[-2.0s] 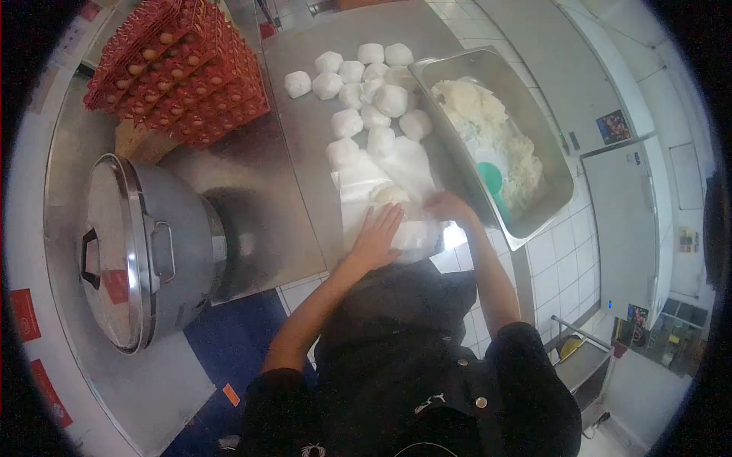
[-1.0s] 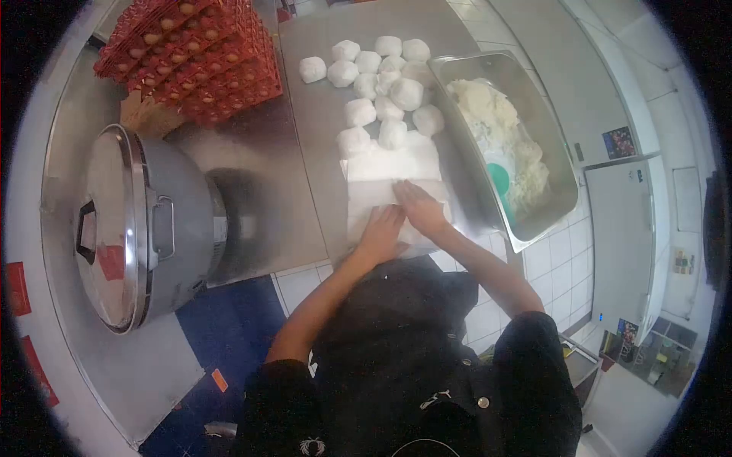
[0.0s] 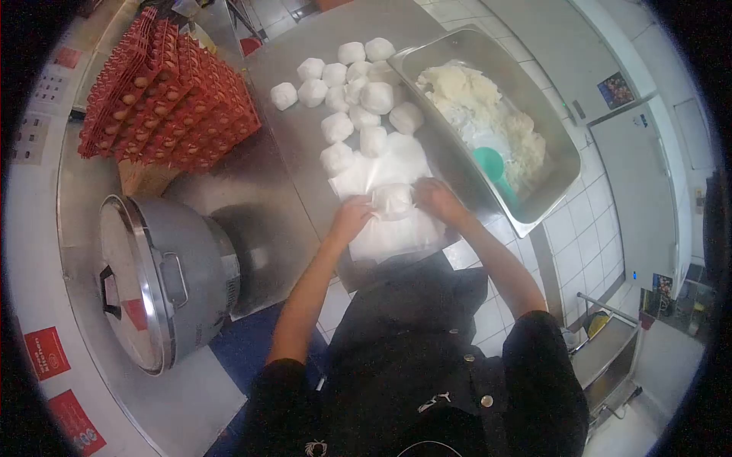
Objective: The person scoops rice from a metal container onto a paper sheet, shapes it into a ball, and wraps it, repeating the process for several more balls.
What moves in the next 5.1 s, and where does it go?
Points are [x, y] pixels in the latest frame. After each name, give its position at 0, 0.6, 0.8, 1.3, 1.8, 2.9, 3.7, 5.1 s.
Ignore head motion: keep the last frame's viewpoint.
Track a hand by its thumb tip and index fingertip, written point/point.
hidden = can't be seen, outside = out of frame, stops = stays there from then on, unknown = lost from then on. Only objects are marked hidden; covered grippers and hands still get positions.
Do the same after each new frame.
green plastic scoop: [488, 163] [488, 163] [488, 163] [488, 163] [488, 163] [487, 165] [462, 70] [485, 131]
rice ball in white paper wrapper: [392, 201] [390, 199] [390, 198] [377, 200] [374, 196] [351, 111] stops
left hand: [370, 215]/[376, 209] [370, 198]/[368, 199] [377, 203]/[375, 206] [383, 193]/[378, 190] [376, 185]/[367, 186] [401, 216]/[394, 200] [399, 228]/[384, 209] [402, 232]/[385, 209]
right hand: [418, 205]/[416, 199] [416, 189]/[418, 190] [401, 201]/[412, 199] [381, 216]/[392, 190] [369, 210]/[386, 190] [506, 187]/[509, 183] [488, 85]/[486, 67] [504, 133]/[503, 133]

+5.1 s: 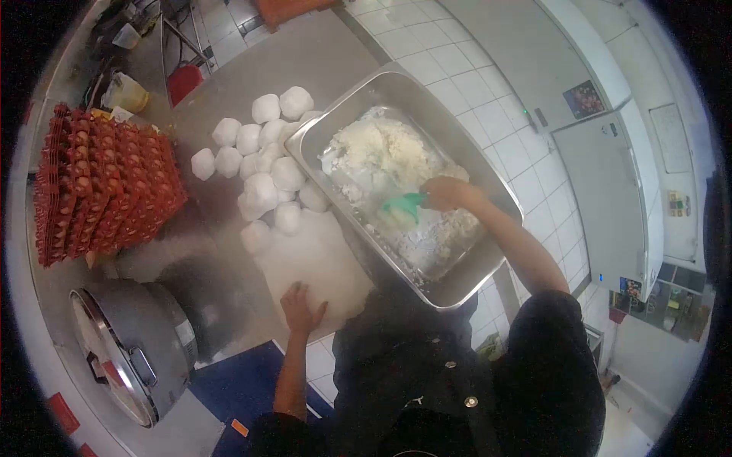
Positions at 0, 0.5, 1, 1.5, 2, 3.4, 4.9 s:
green plastic scoop: [400, 210] [386, 212] [375, 194] [351, 253] [312, 285] [303, 273] [430, 211]
left hand: [325, 303]/[305, 286] [326, 303]/[306, 285] [325, 303]/[305, 286] [313, 304]/[294, 286] [265, 288]/[271, 275] [311, 317]/[271, 290] [310, 316]/[274, 288]
right hand: [427, 206]/[428, 201] [413, 214]/[415, 210] [400, 199]/[400, 197] [381, 270]/[383, 283] [331, 308]/[327, 294] [322, 297]/[324, 285] [453, 226]/[454, 219]

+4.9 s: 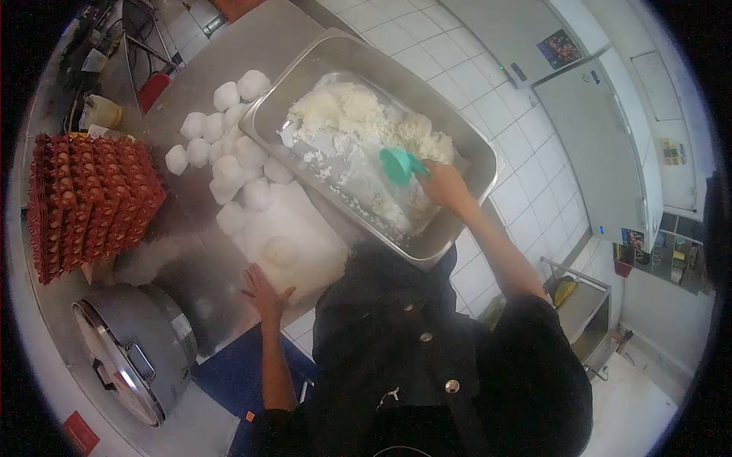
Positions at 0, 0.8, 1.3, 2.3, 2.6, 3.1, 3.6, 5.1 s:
green plastic scoop: [397, 166] [368, 187] [280, 256] [422, 209] [398, 218] [344, 167] [301, 140] [275, 248]
right hand: [419, 176]/[421, 169] [398, 191]/[393, 189] [303, 273]/[296, 264] [445, 211]/[450, 212] [422, 223]/[428, 219] [370, 184]/[372, 184] [322, 138]/[330, 135] [305, 263]/[306, 254]

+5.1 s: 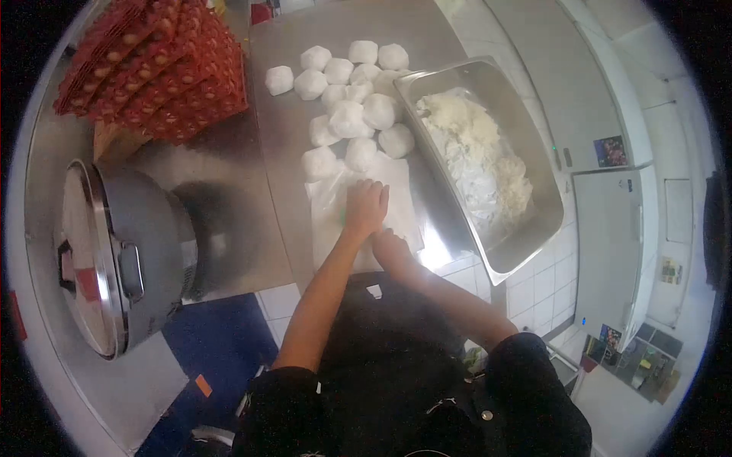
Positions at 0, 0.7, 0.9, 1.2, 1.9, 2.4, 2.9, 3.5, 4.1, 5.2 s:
green plastic scoop: [356, 214] [355, 214] [358, 208] [476, 156] [467, 178] stops
rice ball in white paper wrapper: [360, 219] [360, 219] [360, 219] [360, 219] [359, 219] [364, 236] [361, 230] [360, 230] [355, 243] [362, 228]
left hand: [388, 190]/[380, 197] [410, 245]/[412, 234] [352, 267]/[349, 255] [327, 280]/[321, 266] [326, 263]/[326, 258] [324, 282]/[330, 273] [323, 229]/[316, 227] [377, 283]/[367, 240] [375, 281]/[363, 244] [343, 234]/[344, 230]
right hand: [377, 241]/[380, 233] [375, 245]/[369, 235] [383, 231]/[387, 215] [481, 179]/[489, 175] [378, 268]/[374, 257] [391, 278]/[389, 273] [381, 227]/[388, 226] [396, 201]/[396, 188] [363, 238]/[360, 223] [387, 237]/[387, 231]

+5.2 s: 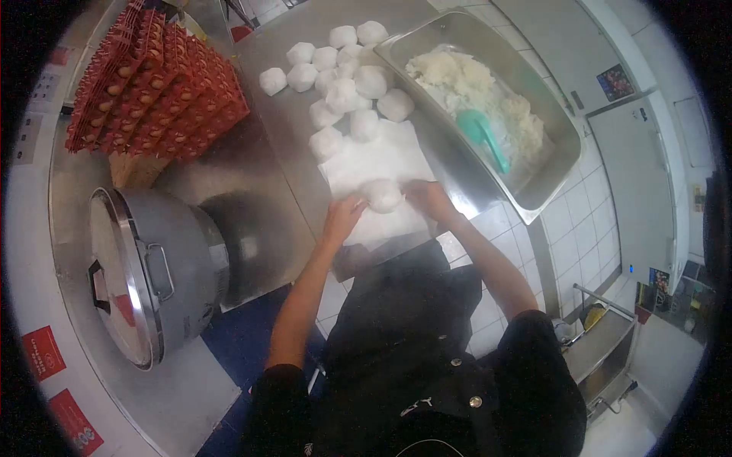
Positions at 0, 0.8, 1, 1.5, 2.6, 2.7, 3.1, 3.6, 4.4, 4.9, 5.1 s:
green plastic scoop: [474, 126] [474, 126] [474, 126] [474, 126] [474, 126] [474, 126] [474, 126] [474, 126] [474, 126] [473, 102] [482, 66]
rice ball in white paper wrapper: [382, 195] [380, 196] [363, 196] [333, 193] [294, 117] stops
left hand: [364, 204]/[364, 200] [373, 190]/[361, 191] [379, 189]/[365, 188] [325, 173]/[322, 182] [397, 203]/[395, 184] [397, 200]/[395, 184] [398, 194]/[393, 182] [409, 193]/[400, 181] [397, 191]/[388, 182] stops
right hand: [408, 198]/[407, 192] [381, 205]/[389, 193] [366, 214]/[374, 191] [342, 237]/[352, 196] [525, 153]/[524, 151] [520, 161]/[519, 160] [514, 162]/[513, 163] [638, 299]/[636, 293] [601, 267]/[593, 268] [492, 114]/[498, 105] [496, 72]/[507, 71]

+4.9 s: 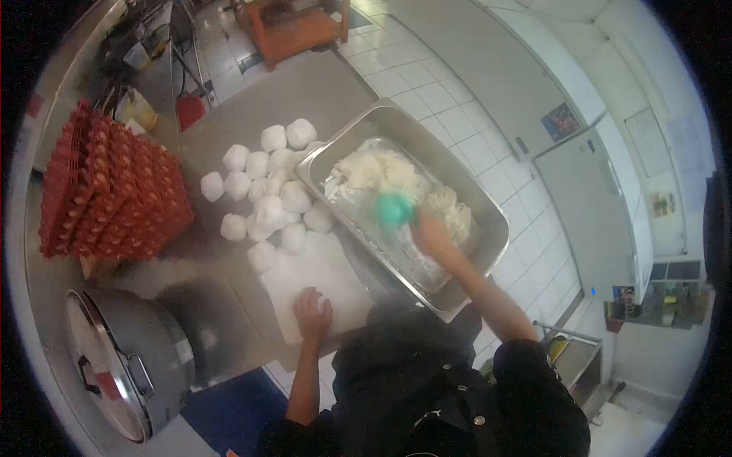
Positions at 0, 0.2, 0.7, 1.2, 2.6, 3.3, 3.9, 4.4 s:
green plastic scoop: [393, 209] [404, 169] [399, 175] [388, 187] [403, 232] stops
right hand: [411, 221]/[418, 210] [417, 175]/[429, 171] [415, 185]/[422, 179] [411, 193]/[411, 185] [389, 223]/[384, 214] [393, 219]/[392, 216] [535, 288]/[527, 283] [449, 244]/[465, 238]

